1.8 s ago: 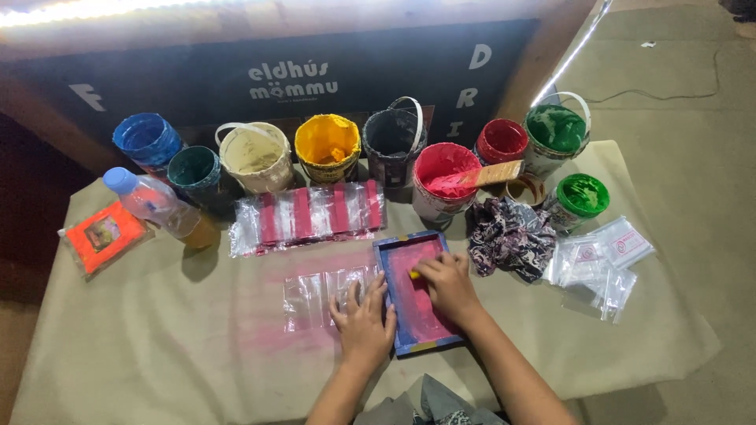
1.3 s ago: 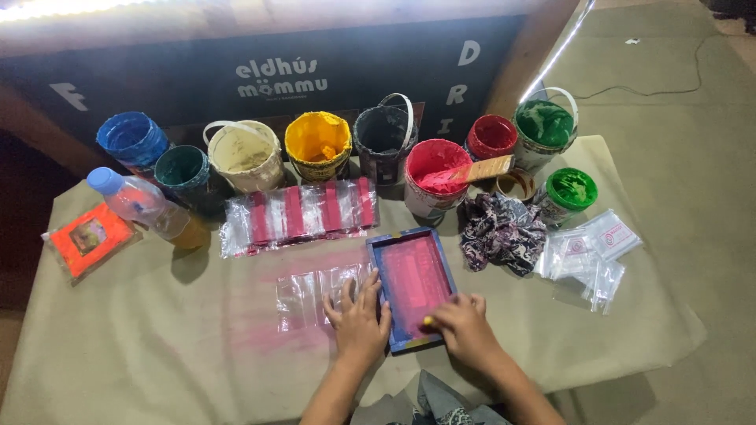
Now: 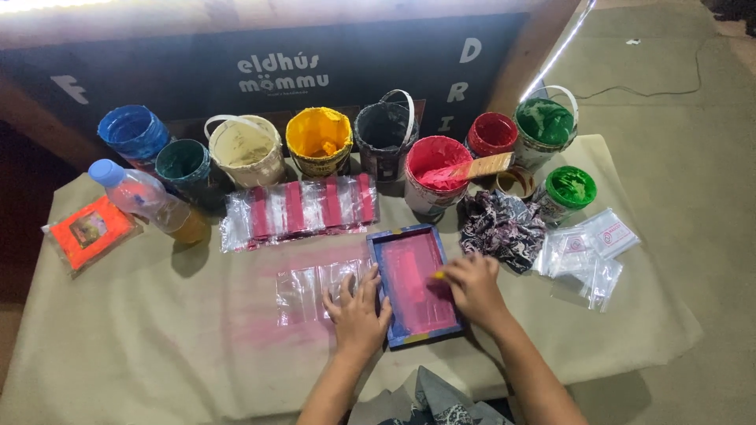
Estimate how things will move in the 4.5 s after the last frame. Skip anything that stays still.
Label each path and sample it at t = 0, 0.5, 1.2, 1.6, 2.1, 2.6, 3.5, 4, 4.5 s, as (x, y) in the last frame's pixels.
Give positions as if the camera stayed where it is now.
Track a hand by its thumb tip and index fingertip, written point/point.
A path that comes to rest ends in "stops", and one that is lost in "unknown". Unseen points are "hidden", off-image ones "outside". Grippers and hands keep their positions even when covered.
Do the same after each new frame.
small yellow squeegee: (439, 275) (426, 256) (424, 314) (406, 313) (407, 269) (424, 298) (430, 321) (397, 247) (416, 323)
left hand: (388, 300)/(382, 279) (386, 300)/(382, 282) (388, 298)/(382, 279) (387, 296)/(383, 276) (388, 298)/(384, 274) (386, 294)/(385, 283) (387, 292)/(377, 263) (386, 291)/(371, 256) (389, 290)/(378, 249)
right hand: (447, 279)/(436, 272) (434, 262)/(425, 251) (432, 323)/(425, 318) (409, 318)/(406, 315) (406, 278)/(403, 260) (430, 302)/(422, 294) (443, 322)/(428, 316) (404, 246)/(397, 247) (426, 327)/(412, 318)

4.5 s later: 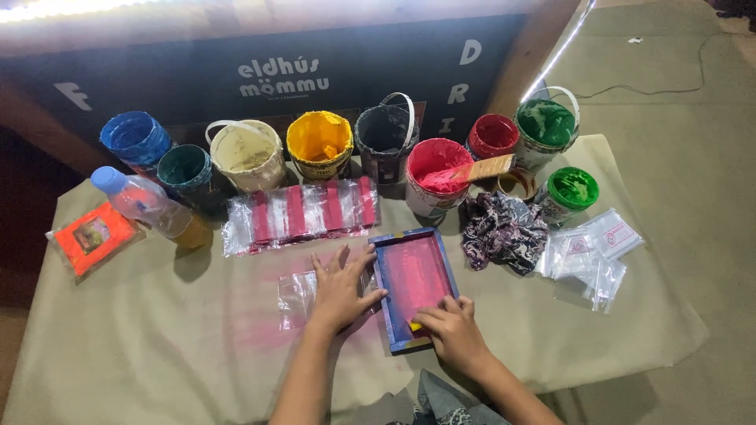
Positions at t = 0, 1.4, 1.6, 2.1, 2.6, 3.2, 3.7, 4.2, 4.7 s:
small yellow squeegee: (416, 325) (420, 240) (420, 252) (433, 314) (419, 276) (429, 256) (433, 279) (441, 304) (411, 273)
left hand: (389, 292)/(377, 251) (392, 309)/(377, 262) (396, 307)/(378, 261) stops
right hand: (426, 329)/(412, 320) (427, 241)/(420, 238) (431, 253)/(421, 249) (444, 317)/(435, 314) (430, 279)/(417, 275) (437, 258)/(430, 254) (445, 280)/(432, 274) (447, 307)/(436, 305) (415, 276)/(410, 271)

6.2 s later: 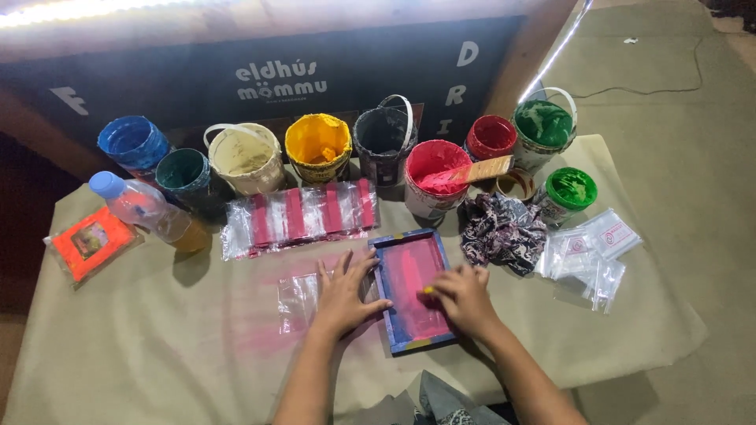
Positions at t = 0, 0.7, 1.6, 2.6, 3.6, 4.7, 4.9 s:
small yellow squeegee: (429, 289) (413, 309) (415, 271) (419, 239) (412, 254) (406, 264) (415, 301)
left hand: (396, 305)/(379, 261) (396, 304)/(379, 260) (395, 305)/(379, 261) (396, 310)/(381, 279) stops
right hand: (433, 292)/(432, 291) (425, 309)/(410, 308) (425, 272)/(415, 270) (430, 241)/(418, 236) (420, 255)/(410, 250) (412, 266)/(403, 260) (419, 303)/(410, 298)

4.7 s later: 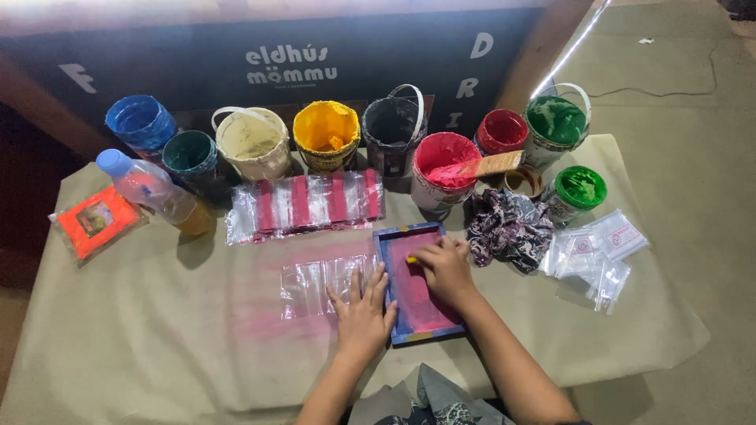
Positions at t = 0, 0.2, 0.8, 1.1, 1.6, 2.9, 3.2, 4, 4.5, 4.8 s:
small yellow squeegee: (412, 260) (419, 297) (429, 242) (430, 275) (441, 275) (435, 314) (421, 300) (432, 318) (423, 256) (436, 311)
left hand: (396, 303)/(388, 272) (398, 302)/(387, 272) (395, 304)/(389, 274) (396, 303)/(389, 274) (398, 286)/(393, 271) (391, 280)/(392, 271) (389, 282)/(393, 274) (391, 273)/(390, 251) (391, 272)/(385, 246) (391, 273)/(383, 245)
right hand: (418, 261)/(409, 255) (424, 299)/(414, 293) (437, 243)/(426, 236) (436, 277)/(427, 269) (447, 278)/(443, 275) (438, 320)/(431, 314) (424, 305)/(423, 297) (441, 323)/(433, 316) (432, 256)/(423, 253) (449, 315)/(431, 305)

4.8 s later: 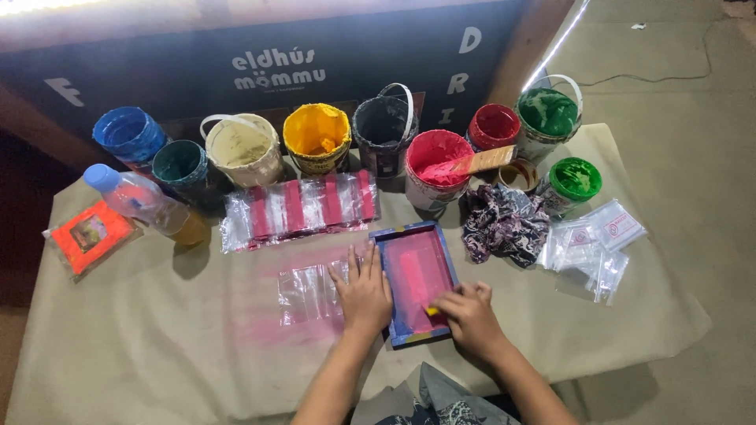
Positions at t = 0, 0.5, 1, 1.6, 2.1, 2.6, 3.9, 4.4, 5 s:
small yellow squeegee: (432, 311) (405, 252) (423, 318) (413, 255) (437, 314) (424, 234) (407, 248) (431, 311) (402, 263)
left hand: (386, 274)/(377, 246) (383, 274)/(378, 249) (382, 274)/(377, 248) (383, 274)/(378, 249) (383, 263)/(381, 249) (381, 261)/(378, 253) stops
right hand: (446, 314)/(427, 305) (410, 253)/(405, 250) (430, 319)/(421, 318) (418, 256)/(413, 254) (441, 316)/(429, 317) (428, 234)/(424, 233) (413, 248)/(405, 248) (431, 313)/(423, 317) (409, 265)/(404, 265)

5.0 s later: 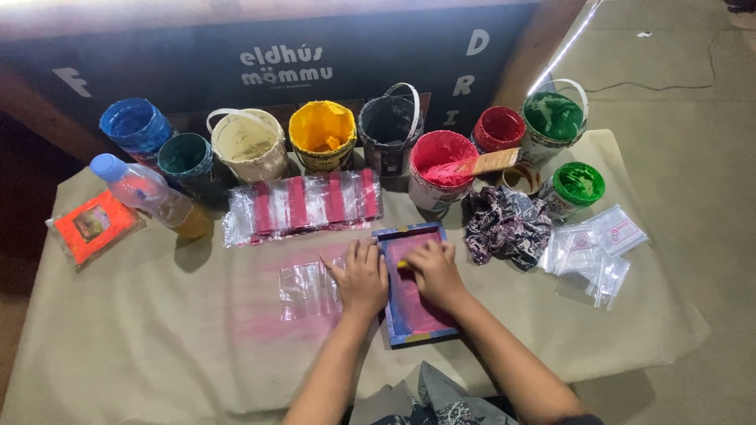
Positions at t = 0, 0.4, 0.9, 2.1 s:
small yellow squeegee: (403, 263) (423, 322) (411, 236) (441, 329)
right hand: (411, 265)/(405, 265) (427, 322)/(424, 322) (415, 239)/(413, 238) (467, 298)/(460, 281)

